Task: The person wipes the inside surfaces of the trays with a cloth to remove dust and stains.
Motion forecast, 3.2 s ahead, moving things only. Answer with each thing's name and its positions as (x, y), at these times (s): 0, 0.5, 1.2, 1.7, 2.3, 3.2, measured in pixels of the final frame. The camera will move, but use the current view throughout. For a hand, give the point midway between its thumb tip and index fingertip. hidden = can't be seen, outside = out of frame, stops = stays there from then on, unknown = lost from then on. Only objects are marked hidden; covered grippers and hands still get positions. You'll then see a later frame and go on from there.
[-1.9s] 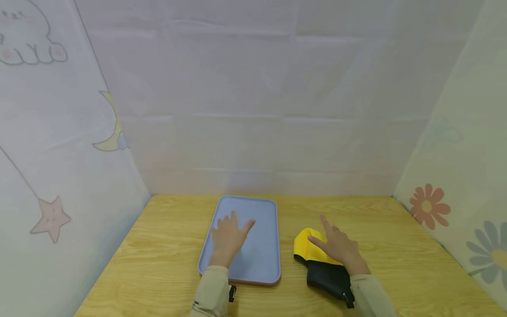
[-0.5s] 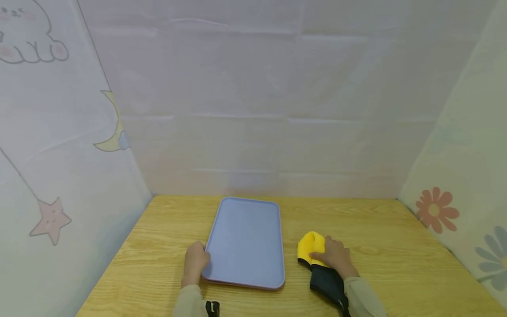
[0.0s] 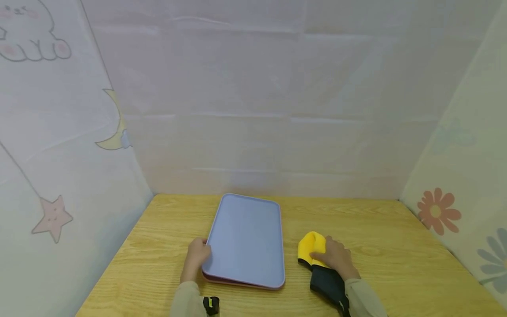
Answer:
blue plastic tray: (246, 238) (247, 237) (243, 235) (250, 235) (280, 242) (308, 254)
yellow and black cloth: (323, 264) (323, 264) (325, 265) (330, 255) (308, 249) (300, 236)
left hand: (212, 246) (218, 243) (216, 245) (223, 250) (250, 263) (273, 278)
right hand: (325, 250) (325, 250) (332, 247) (339, 233) (317, 219) (306, 202)

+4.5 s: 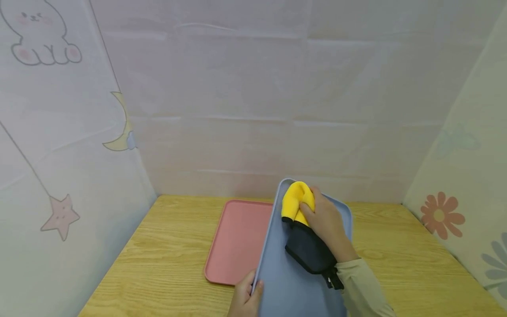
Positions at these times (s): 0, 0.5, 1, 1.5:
blue plastic tray: (305, 255) (295, 249) (286, 246) (284, 248)
yellow and black cloth: (303, 228) (316, 229) stops
left hand: (270, 278) (260, 271) (252, 269) (252, 270)
right hand: (311, 198) (324, 201) (330, 204) (329, 203)

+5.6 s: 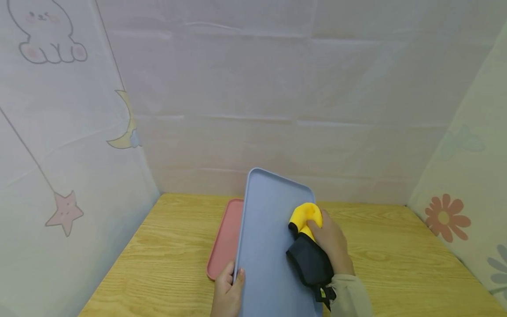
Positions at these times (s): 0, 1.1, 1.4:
yellow and black cloth: (307, 243) (291, 239) (280, 240)
left hand: (250, 266) (255, 255) (255, 251)
right hand: (320, 219) (302, 214) (289, 214)

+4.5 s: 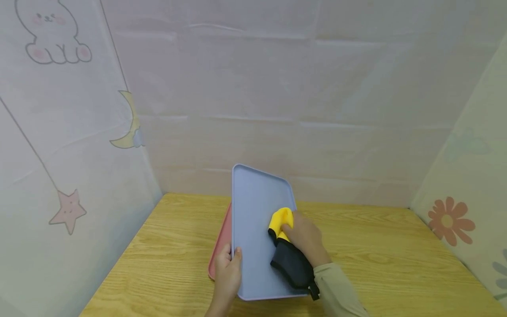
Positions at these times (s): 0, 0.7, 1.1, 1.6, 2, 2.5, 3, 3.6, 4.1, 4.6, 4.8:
yellow and black cloth: (287, 247) (265, 249) (258, 251) (265, 251) (279, 250) (292, 252) (293, 254) (284, 255) (272, 257) (258, 262) (253, 265)
right hand: (294, 225) (272, 222) (264, 221) (269, 223) (283, 224) (298, 228) (300, 229) (291, 232) (278, 233) (262, 234) (259, 236)

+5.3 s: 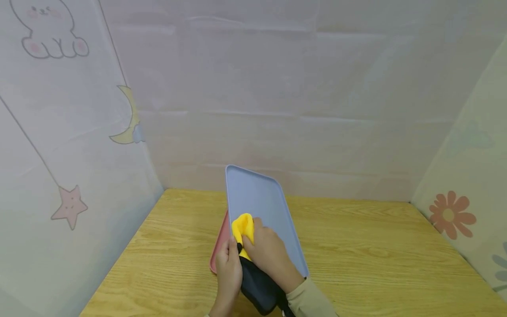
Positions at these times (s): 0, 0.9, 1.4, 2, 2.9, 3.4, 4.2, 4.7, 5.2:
blue plastic tray: (262, 229) (262, 228) (263, 228) (265, 228) (269, 228) (281, 231) (295, 238) (301, 240) (307, 242)
yellow and black cloth: (251, 262) (258, 264) (275, 265) (295, 265) (311, 261) (319, 261) (318, 262) stops
left hand: (240, 245) (241, 246) (242, 242) (242, 241) (247, 240) (259, 241) (271, 245) (277, 247) (287, 245)
right hand: (253, 234) (260, 236) (277, 237) (300, 241) (315, 235) (323, 229) (324, 231) (323, 233) (321, 236)

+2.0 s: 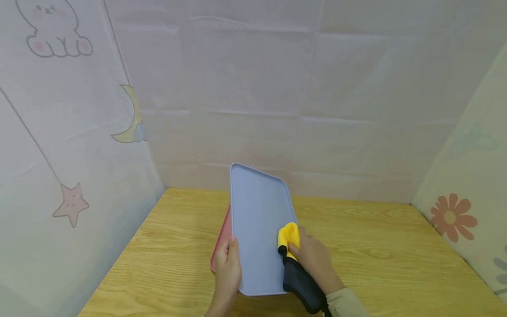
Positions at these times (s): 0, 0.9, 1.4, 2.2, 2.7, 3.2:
blue plastic tray: (265, 228) (270, 227) (281, 231) (295, 238) (302, 241) (307, 242)
yellow and black cloth: (295, 265) (311, 262) (319, 261) (318, 262) stops
left hand: (243, 240) (247, 239) (259, 240) (271, 245) (277, 246) (287, 246)
right hand: (300, 241) (316, 236) (324, 230) (324, 231) (323, 233) (322, 236)

